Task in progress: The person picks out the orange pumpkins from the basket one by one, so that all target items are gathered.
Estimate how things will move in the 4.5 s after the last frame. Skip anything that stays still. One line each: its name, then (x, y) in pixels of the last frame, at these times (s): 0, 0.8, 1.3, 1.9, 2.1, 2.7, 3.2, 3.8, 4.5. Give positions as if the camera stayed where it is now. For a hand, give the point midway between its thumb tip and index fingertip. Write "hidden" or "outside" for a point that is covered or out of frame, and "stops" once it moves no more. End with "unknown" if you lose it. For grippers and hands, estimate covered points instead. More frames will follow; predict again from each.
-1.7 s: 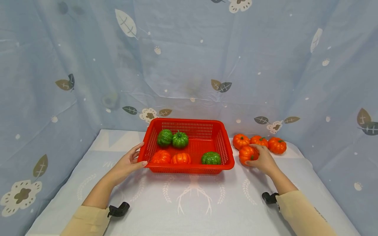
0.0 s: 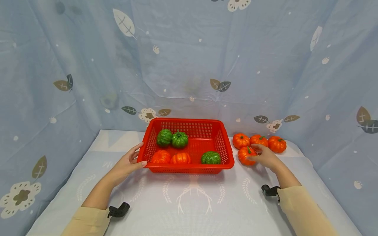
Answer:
small orange pumpkin: (181, 159) (181, 159) (181, 159) (181, 159) (181, 159) (180, 159) (182, 154) (200, 142) (234, 145)
right hand: (247, 152) (235, 148) (208, 149) (187, 151) (182, 154) (178, 157) (182, 150) (202, 140) (237, 144)

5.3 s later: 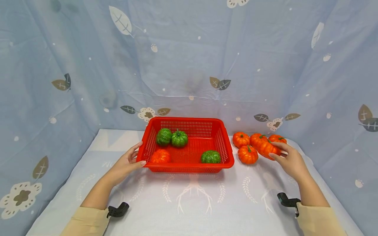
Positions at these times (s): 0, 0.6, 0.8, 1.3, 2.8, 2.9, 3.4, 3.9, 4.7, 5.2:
small orange pumpkin: (269, 149) (268, 154) (268, 154) (268, 157) stops
right hand: (269, 149) (268, 154) (268, 154) (269, 155) (271, 155) (270, 153) (258, 143) (229, 143) (184, 145) (170, 147)

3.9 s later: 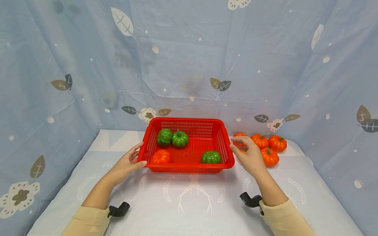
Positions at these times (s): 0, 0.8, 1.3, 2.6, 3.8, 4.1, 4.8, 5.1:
small orange pumpkin: (161, 157) (161, 157) (161, 157) (161, 157) (180, 144) (195, 146) (243, 146) (260, 147)
right hand: (229, 143) (185, 145) (170, 148) (161, 154) (181, 139) (197, 141) (248, 143) (264, 145)

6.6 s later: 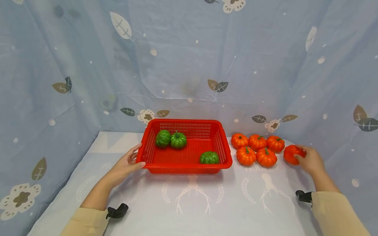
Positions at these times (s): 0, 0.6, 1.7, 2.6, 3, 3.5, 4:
small orange pumpkin: (294, 155) (293, 156) (290, 157) (289, 162) (288, 162) (287, 159) (286, 159)
right hand: (295, 152) (293, 153) (294, 154) (294, 159) (291, 158) (290, 158) (288, 157)

